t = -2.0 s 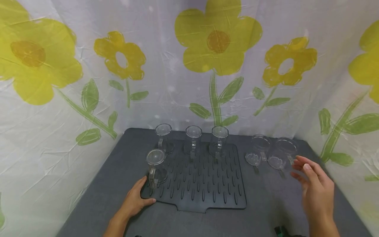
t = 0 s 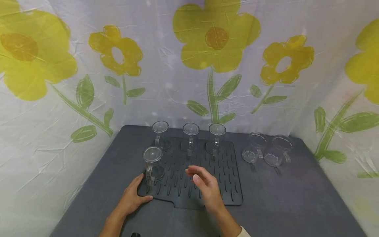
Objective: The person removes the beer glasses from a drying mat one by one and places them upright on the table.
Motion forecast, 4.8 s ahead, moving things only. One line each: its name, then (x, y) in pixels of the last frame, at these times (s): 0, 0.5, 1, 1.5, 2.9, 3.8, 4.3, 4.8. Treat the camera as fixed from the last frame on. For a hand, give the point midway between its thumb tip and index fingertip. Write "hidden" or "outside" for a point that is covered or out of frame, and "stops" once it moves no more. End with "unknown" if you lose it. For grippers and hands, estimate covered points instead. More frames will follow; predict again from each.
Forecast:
clear glass beer mug: (154, 165) (154, 165) (154, 165) (154, 165) (153, 163) (157, 165) (165, 169) (185, 172)
right hand: (188, 171) (170, 174) (156, 176) (151, 175) (142, 174) (148, 179) (157, 187) (177, 192)

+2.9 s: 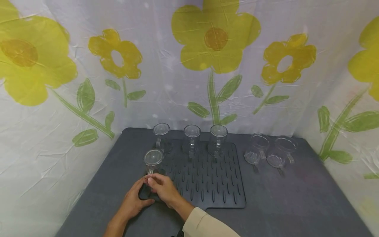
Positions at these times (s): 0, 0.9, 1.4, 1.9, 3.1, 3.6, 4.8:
clear glass beer mug: (155, 166) (158, 168) (166, 172) (186, 175) (221, 172) stops
left hand: (148, 187) (146, 187) (146, 188) (147, 188) (147, 188) (148, 188) (189, 166)
right hand: (144, 177) (149, 182) (158, 190) (178, 195) (216, 193) (218, 195) (210, 196)

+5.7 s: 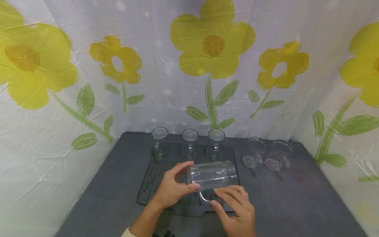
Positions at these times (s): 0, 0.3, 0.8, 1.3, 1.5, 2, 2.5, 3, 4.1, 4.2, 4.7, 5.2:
clear glass beer mug: (213, 176) (211, 173) (210, 171) (211, 172) (211, 172) (212, 172) (224, 164) (248, 151) (302, 136) (306, 136) (316, 138) (314, 144)
left hand: (193, 173) (191, 172) (192, 175) (196, 178) (197, 180) (198, 180) (191, 178) (173, 176) (144, 184) (144, 186) (146, 191) (146, 191)
right hand: (210, 194) (230, 185) (224, 186) (223, 182) (219, 183) (213, 186) (224, 180) (248, 167) (307, 150) (310, 148) (321, 147) (318, 152)

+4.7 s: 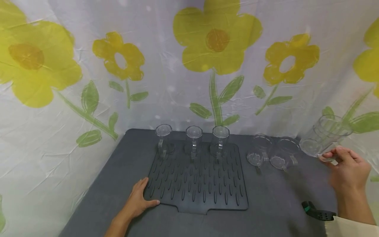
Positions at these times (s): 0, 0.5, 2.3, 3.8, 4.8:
clear glass beer mug: (325, 136) (323, 143) (313, 156) stops
right hand: (330, 146) (327, 150) (318, 162) (330, 165) (273, 151)

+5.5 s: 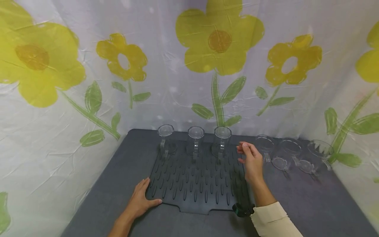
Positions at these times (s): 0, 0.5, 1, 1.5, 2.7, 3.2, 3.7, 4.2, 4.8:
clear glass beer mug: (221, 142) (221, 142) (221, 142) (221, 142) (231, 138) (241, 144) (237, 147) (236, 153) (236, 157)
right hand: (238, 143) (229, 145) (220, 146) (216, 147) (226, 151) (234, 160) (237, 167) (232, 174) (226, 180)

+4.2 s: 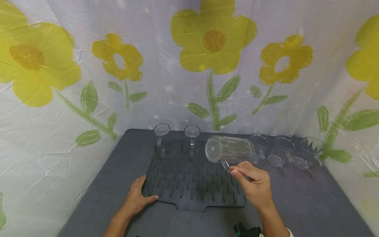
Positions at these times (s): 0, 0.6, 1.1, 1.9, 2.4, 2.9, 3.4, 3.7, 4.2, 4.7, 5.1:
clear glass beer mug: (230, 150) (229, 154) (225, 158) (218, 164) (214, 164) (215, 161) (216, 161) (215, 161) (211, 161) (213, 161) (221, 161)
left hand: (148, 185) (162, 169) (184, 159) (199, 163) (195, 162) (197, 164) (199, 168) (200, 168) (203, 169) (202, 169) (191, 168)
right hand: (227, 170) (220, 176) (215, 182) (208, 188) (229, 177) (225, 176) (228, 170) (220, 171) (208, 175) (209, 177) (217, 177)

